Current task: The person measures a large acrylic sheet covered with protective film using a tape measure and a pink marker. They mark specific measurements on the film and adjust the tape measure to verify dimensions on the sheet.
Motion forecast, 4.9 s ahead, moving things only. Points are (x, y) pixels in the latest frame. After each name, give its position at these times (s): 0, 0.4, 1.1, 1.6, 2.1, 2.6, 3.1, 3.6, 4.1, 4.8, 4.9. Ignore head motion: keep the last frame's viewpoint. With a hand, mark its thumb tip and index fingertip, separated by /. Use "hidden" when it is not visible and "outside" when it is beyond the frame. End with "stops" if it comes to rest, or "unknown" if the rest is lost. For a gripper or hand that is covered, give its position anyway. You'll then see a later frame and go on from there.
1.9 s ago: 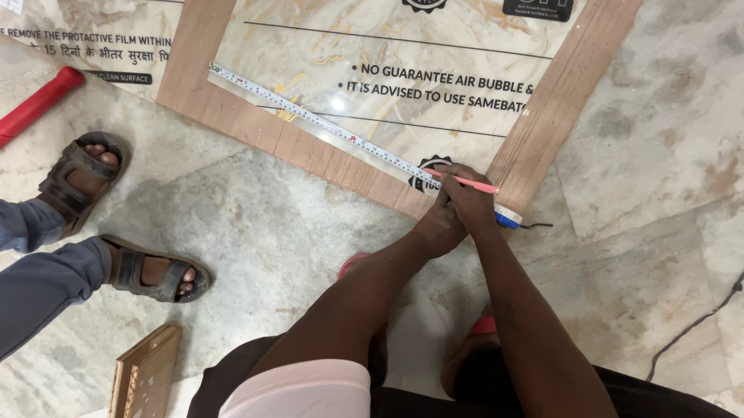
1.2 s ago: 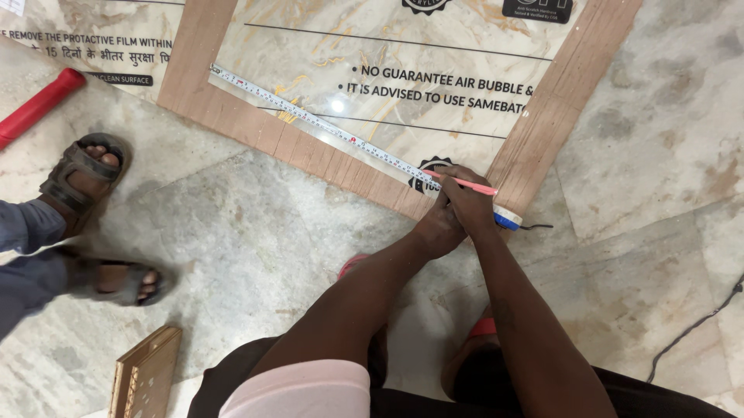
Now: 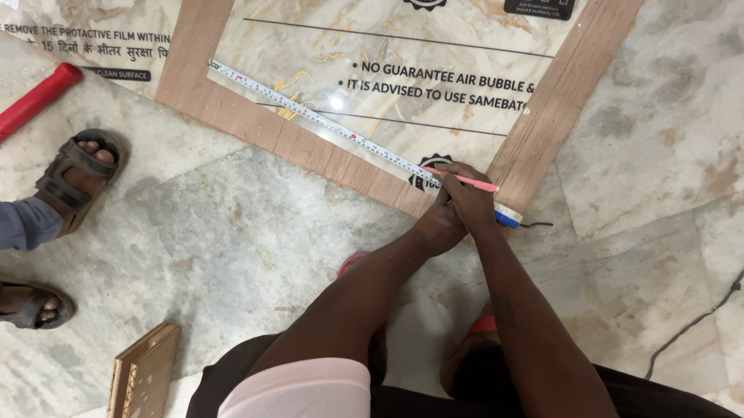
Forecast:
left hand: (473, 222)/(484, 206) (470, 223)/(481, 206) (471, 222)/(482, 205) (468, 220)/(477, 204) (471, 217)/(481, 198) (467, 220)/(479, 203) (475, 218)/(482, 194) (471, 218)/(473, 191) (467, 213)/(466, 183) (471, 219)/(479, 202) (475, 219)/(475, 189)

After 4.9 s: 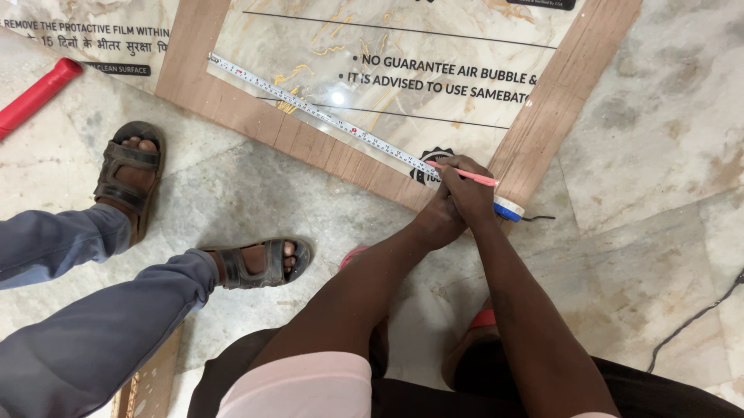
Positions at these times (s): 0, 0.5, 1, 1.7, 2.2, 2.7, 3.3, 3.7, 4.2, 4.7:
tape measure with blue case and white blade: (355, 131) (350, 131) (353, 126) (352, 127) (349, 129) (350, 131) (351, 139) (408, 216) (431, 150) outside
pink marker: (460, 172) (480, 196) (488, 199) (487, 200) (492, 205) (494, 206) (496, 219) (493, 228) (572, 170) outside
left hand: (476, 212)/(477, 183) (462, 219)/(469, 194) (465, 213)/(478, 190) (461, 214)/(475, 192) (457, 211)/(470, 186) (458, 211)/(468, 192) (473, 206)/(476, 201) (391, 117)/(387, 100) (250, 50)/(235, 34) (327, 87)/(285, 61)
right hand: (446, 169)/(441, 164) (474, 183)/(481, 169) (482, 193)/(491, 182) (483, 193)/(491, 185) (489, 200)/(494, 192) (492, 202)/(495, 202) (496, 213)/(496, 208) (495, 220)/(503, 212) (583, 160)/(583, 158) outside

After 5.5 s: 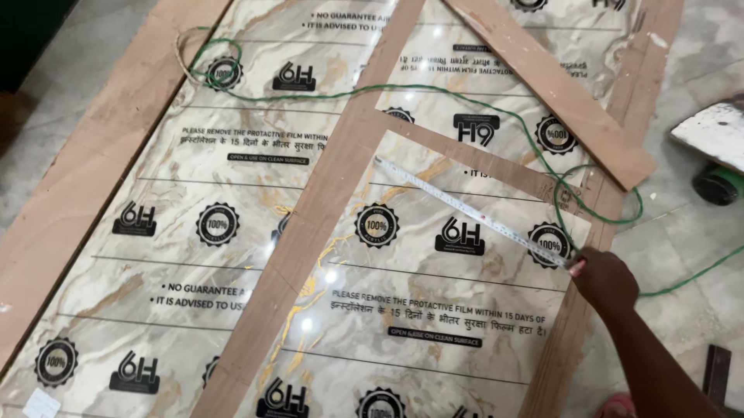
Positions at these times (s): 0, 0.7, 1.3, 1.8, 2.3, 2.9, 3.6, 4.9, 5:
tape measure with blue case and white blade: (479, 216) (466, 173) (468, 168) (493, 197) (475, 156) (434, 135) (424, 124) (461, 154) (462, 153)
pink marker: (577, 267) (554, 207) (562, 218) (555, 234) (526, 191) (481, 159) (470, 147) (551, 199) (552, 199)
green electrical cord: (558, 180) (558, 180) (558, 180) (534, 127) (547, 129) stops
left hand: (332, 337)/(310, 321) (485, 201)/(470, 170) (519, 200)/(517, 179) (557, 182)/(558, 163) (505, 162)/(498, 151) (412, 146)/(392, 129) (395, 124)/(382, 99) (538, 208)/(535, 183) (540, 207)/(538, 182)
right hand: (573, 266)/(574, 265) (549, 202)/(550, 205) (557, 215)/(560, 213) (555, 229)/(554, 223) (527, 183)/(530, 183) (478, 152)/(483, 155) (468, 144)/(472, 146) (548, 196)/(553, 197) (549, 196)/(554, 198)

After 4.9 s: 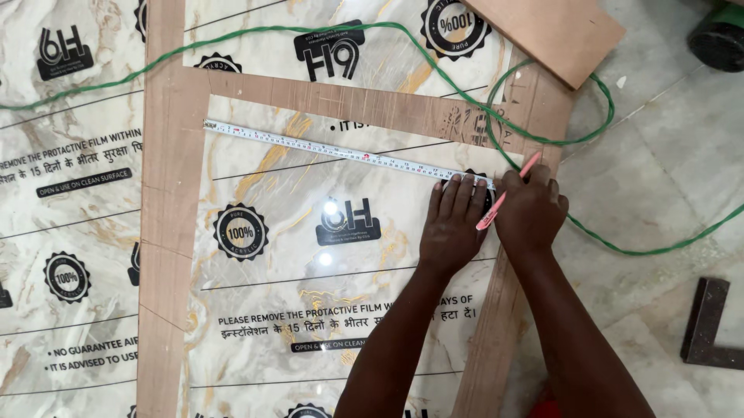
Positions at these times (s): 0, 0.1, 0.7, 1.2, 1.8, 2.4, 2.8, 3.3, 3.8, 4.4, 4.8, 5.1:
pink marker: (508, 192) (509, 192) (509, 193) (510, 194) (513, 190) (512, 184) (512, 181) (516, 185) stops
left hand: (486, 219)/(478, 181) (488, 219)/(480, 183) (491, 224)/(487, 186) (489, 223)/(484, 188) (472, 206)/(457, 172) (478, 206)/(464, 169) (492, 210)/(485, 176) (495, 211)/(490, 179) (496, 212)/(493, 178) (497, 218)/(495, 193) stops
right hand: (504, 187)/(512, 187) (505, 188)/(513, 188) (507, 190)/(513, 186) (506, 189)/(513, 187) (502, 185)/(513, 181) (503, 179)/(515, 175) (500, 178)/(512, 175) (505, 179)/(518, 175) (507, 180)/(516, 162) (495, 180)/(490, 171) stops

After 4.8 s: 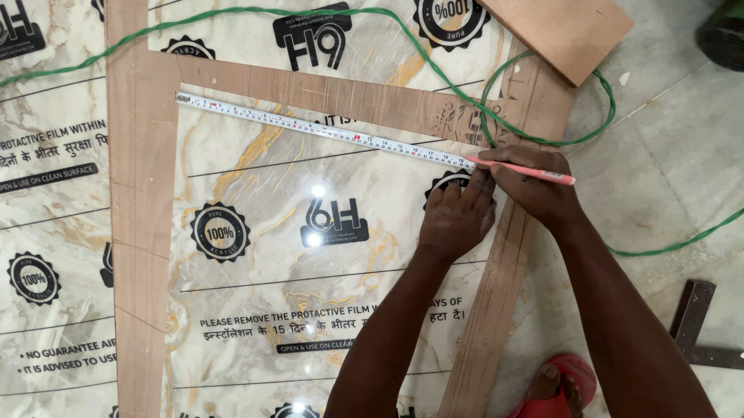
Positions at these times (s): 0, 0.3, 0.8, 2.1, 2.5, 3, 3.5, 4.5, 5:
right hand: (496, 168)/(486, 156) (490, 169)/(488, 157) (503, 164)/(502, 160) (509, 158)/(503, 162) stops

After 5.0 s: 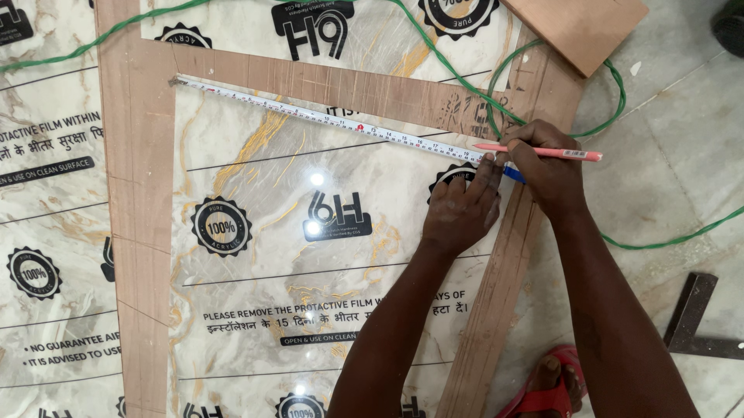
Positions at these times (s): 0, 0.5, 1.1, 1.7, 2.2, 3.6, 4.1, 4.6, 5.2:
pink marker: (537, 151) (537, 153) (514, 149) (509, 154) stops
left hand: (493, 195)/(498, 161) (494, 197)/(498, 164) (493, 198)/(493, 179) stops
right hand: (515, 144)/(510, 149) (515, 146)/(509, 148) (483, 145)/(485, 141) (485, 152)/(482, 146) stops

